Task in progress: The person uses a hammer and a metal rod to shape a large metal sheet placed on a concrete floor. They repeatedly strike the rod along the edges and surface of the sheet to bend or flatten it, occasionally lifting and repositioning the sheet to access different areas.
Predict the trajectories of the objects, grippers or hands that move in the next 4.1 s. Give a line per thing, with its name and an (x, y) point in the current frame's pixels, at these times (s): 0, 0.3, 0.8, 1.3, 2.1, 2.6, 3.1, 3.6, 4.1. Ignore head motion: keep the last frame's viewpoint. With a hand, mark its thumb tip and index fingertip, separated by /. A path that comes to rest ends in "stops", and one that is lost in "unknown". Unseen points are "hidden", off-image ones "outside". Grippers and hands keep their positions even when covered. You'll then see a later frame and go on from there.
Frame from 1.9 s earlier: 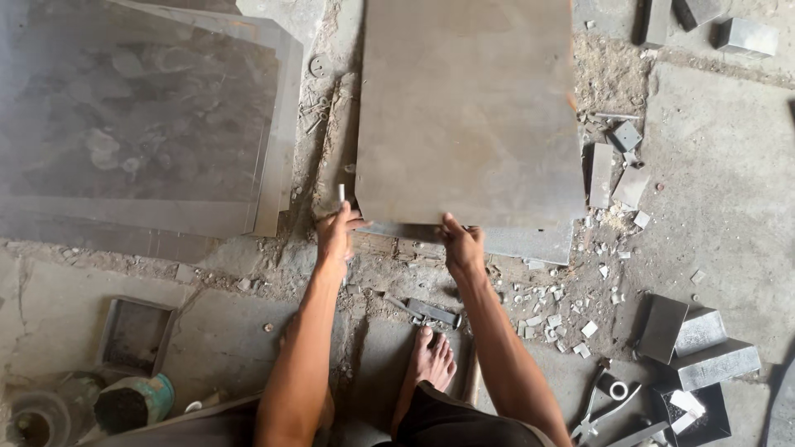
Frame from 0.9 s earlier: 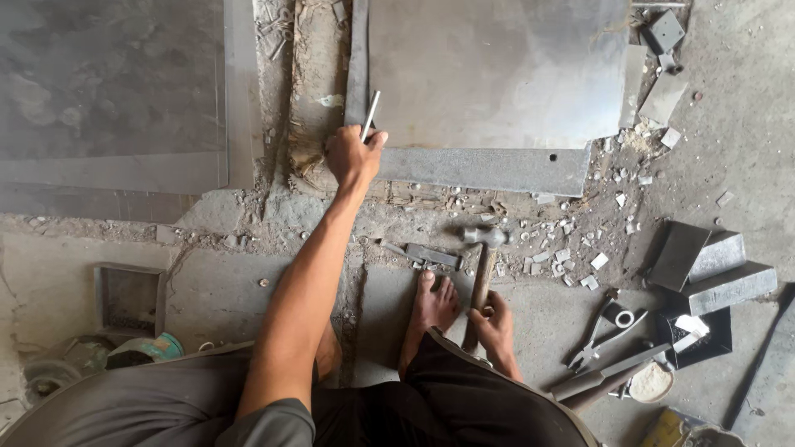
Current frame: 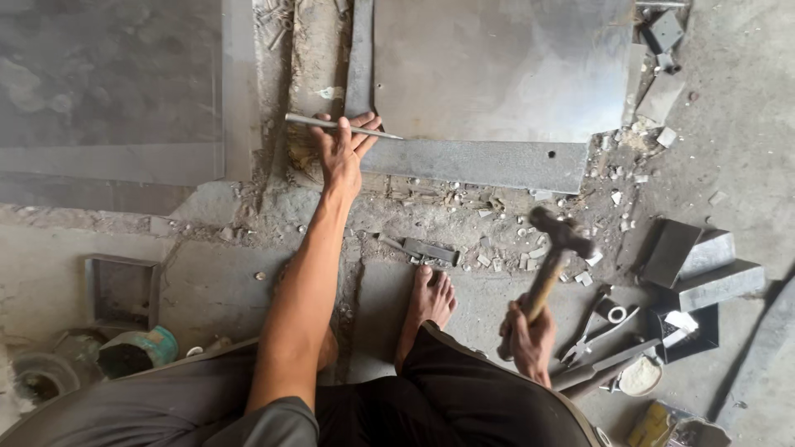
large metal sheet: (499, 67) (499, 67) (499, 67) (499, 67) (499, 67) (499, 67) (499, 67) (479, 68) (414, 73)
wooden-handled ball-peen hammer: (543, 276) (532, 273) (571, 190) (483, 181) (444, 186) (403, 160) (393, 159) (463, 214) (468, 213)
thin pointed metal rod: (342, 127) (344, 123) (422, 130) (414, 121) (334, 113) (323, 120) (323, 118) (351, 118) (250, 88)
left hand: (341, 117)/(333, 108) (345, 114)/(335, 109) (414, 127)/(430, 116) (410, 130)/(431, 124) (343, 111)/(341, 102) (334, 116)/(328, 115) (333, 112)/(327, 111) (371, 125)/(366, 130) (277, 91)/(276, 93)
right hand: (514, 307)/(517, 307) (507, 303)/(512, 294) (535, 255)/(543, 250) (511, 242)/(523, 219) (456, 229)/(471, 190) (433, 203)/(440, 172) (424, 205)/(435, 179) (465, 253)/(480, 234) (466, 253)/(483, 235)

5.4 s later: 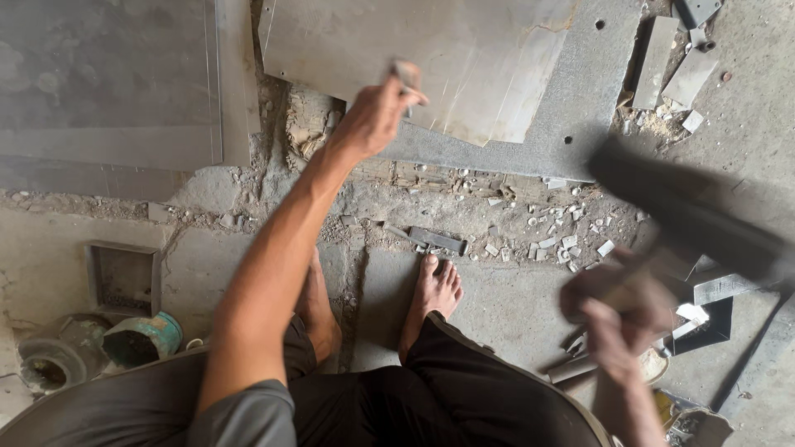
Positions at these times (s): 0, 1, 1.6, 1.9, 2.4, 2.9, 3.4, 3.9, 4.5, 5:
large metal sheet: (416, 60) (416, 60) (416, 60) (416, 60) (436, 53) (387, 43) stops
wooden-handled ball-peen hammer: (658, 255) (522, 195) (457, 159) (465, 175) (482, 221) (483, 222) (484, 220) (498, 229) (527, 190) (495, 183)
thin pointed metal rod: (404, 87) (402, 129) (383, 81) (385, 92) (318, 102) (335, 84) (318, 82) (360, 91) (427, 113) (403, 91)
left hand: (403, 88)/(409, 83) (418, 126)/(418, 130) (390, 82)/(387, 76) (390, 88)/(389, 83) (337, 102)/(336, 109) (351, 84)/(344, 95) (330, 75)/(328, 68) (364, 87)/(361, 74) (418, 111)/(436, 99) (401, 110)/(404, 99)
right hand: (580, 292)/(596, 252) (519, 252)/(534, 212) (465, 205)/(481, 177) (470, 217)/(486, 188) (476, 258)/(492, 238) (477, 259)/(493, 241) (478, 259)/(494, 240) (497, 264)/(512, 238) (527, 262)/(539, 218) (506, 253)/(522, 215)

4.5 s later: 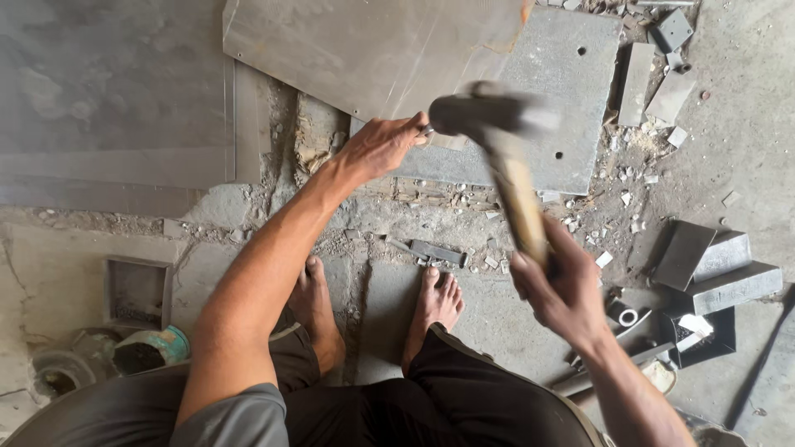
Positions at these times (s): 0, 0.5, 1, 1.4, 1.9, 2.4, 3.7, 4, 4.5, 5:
large metal sheet: (379, 60) (379, 60) (379, 60) (379, 60) (401, 70) (476, 63) stops
wooden-handled ball-peen hammer: (515, 192) (487, 190) (520, 220) (479, 193) (500, 270) (505, 272) (511, 298) (526, 291) (585, 217) (502, 303)
thin pointed metal rod: (424, 129) (402, 111) (413, 100) (394, 101) (312, 121) (411, 147) (436, 186) stops
short flat steel chisel: (437, 253) (437, 253) (437, 253) (437, 253) (437, 253) (437, 253) (497, 109) (502, 127) (506, 141) (448, 198)
left hand: (416, 127)/(431, 116) (400, 128)/(403, 118) (427, 111)/(432, 102) (408, 105)/(400, 93) (333, 122)/(322, 118) (415, 160)/(407, 166) (497, 129)/(499, 121) (497, 137)/(496, 130) (497, 144)/(500, 140) (463, 172)/(458, 170)
right hand: (518, 258)/(528, 219) (499, 254)/(513, 219) (509, 263)/(525, 229) (479, 231)/(497, 202) (493, 290)/(488, 285) (490, 285)/(500, 266) (499, 328)/(503, 310) (510, 321)/(522, 301) (571, 289)/(575, 287) (511, 289)/(518, 275)

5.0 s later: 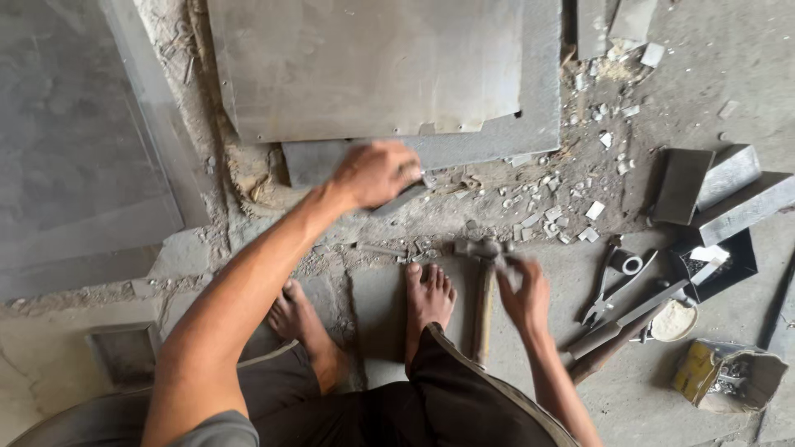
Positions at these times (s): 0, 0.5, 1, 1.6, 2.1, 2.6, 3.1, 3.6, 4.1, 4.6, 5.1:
large metal sheet: (370, 65) (370, 65) (370, 65) (370, 65) (370, 65) (367, 40) (396, 74) (405, 47) (405, 47) (405, 47) (399, 29)
wooden-handled ball-peen hammer: (484, 298) (484, 298) (484, 298) (484, 298) (484, 298) (486, 277) (508, 217) (492, 198) (500, 249) (503, 319) (503, 319)
short flat steel chisel: (401, 196) (395, 229) stops
left hand: (413, 161)/(408, 159) (383, 128)/(407, 74) (386, 129)/(408, 75) (388, 130)/(409, 75) (390, 132)/(408, 72) (401, 125)/(413, 104) (428, 164)/(444, 143) (431, 156)/(445, 135) (439, 179)/(445, 159) (421, 164)/(414, 160) (425, 190)/(423, 177)
right hand: (497, 268)/(503, 252) (429, 135)/(426, 122) (430, 122)/(425, 120) (428, 118)/(428, 117) (475, 141)/(478, 136) (477, 302)/(494, 280) (505, 239)/(523, 207) (489, 210)/(506, 177) (495, 257)/(507, 228) (536, 211)/(544, 197) (540, 113)/(549, 105)

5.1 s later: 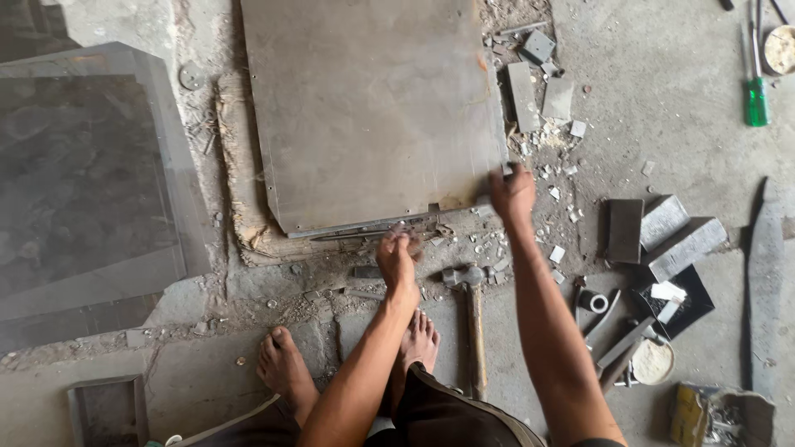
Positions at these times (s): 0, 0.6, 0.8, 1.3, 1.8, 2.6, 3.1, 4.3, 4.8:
large metal sheet: (370, 106) (260, 119) (271, 133) (318, 69) (343, 104) (371, 115) (371, 115) (359, 114) (445, 139)
short flat steel chisel: (369, 272) (369, 272) (369, 272) (369, 272) (381, 269) (399, 265) (360, 207) (311, 229) (439, 276)
left hand: (403, 235)/(401, 225) (300, 273)/(303, 280) (293, 302)/(294, 305) (228, 241)/(231, 241) (111, 217)/(111, 225) (393, 272)/(395, 260) (351, 210)/(364, 209) (317, 223)/(311, 229) (434, 271)/(419, 274)
right hand: (494, 171)/(501, 166) (397, 150)/(388, 152) (383, 117)/(378, 124) (401, 94)/(397, 105) (336, 207)/(326, 215) (423, 200)/(440, 166) (424, 188)/(433, 162) (419, 231)/(430, 198) (474, 338)/(503, 316)

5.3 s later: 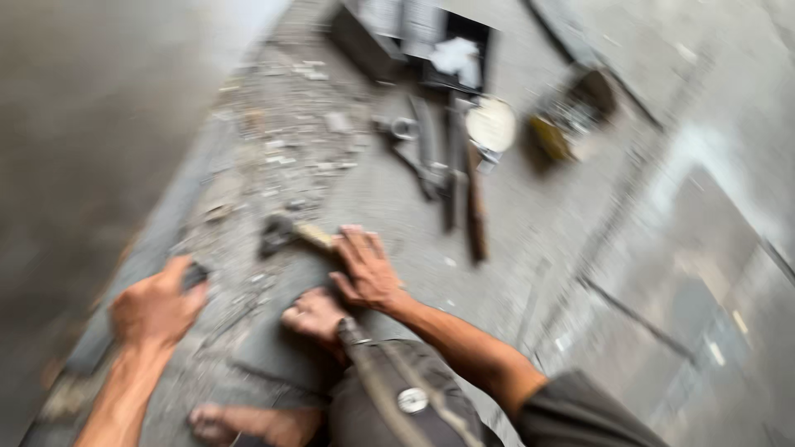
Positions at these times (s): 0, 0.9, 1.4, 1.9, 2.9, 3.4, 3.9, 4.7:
large metal sheet: (87, 149) outside outside outside outside outside stops
short flat steel chisel: (193, 276) outside hidden hidden outside (156, 303) (132, 330) outside
small metal scrap: hidden hidden hidden (130, 185) (140, 194) (380, 222) (202, 251) hidden
left hand: (213, 279)/(199, 265) outside/(21, 392) outside unknown
right hand: (338, 275)/(343, 235) (347, 279)/(349, 249) (326, 277)/(325, 242) (141, 195)/(115, 181) (149, 205)/(149, 195) (386, 241)/(386, 229) (186, 268)/(172, 251) (303, 257)/(297, 243)

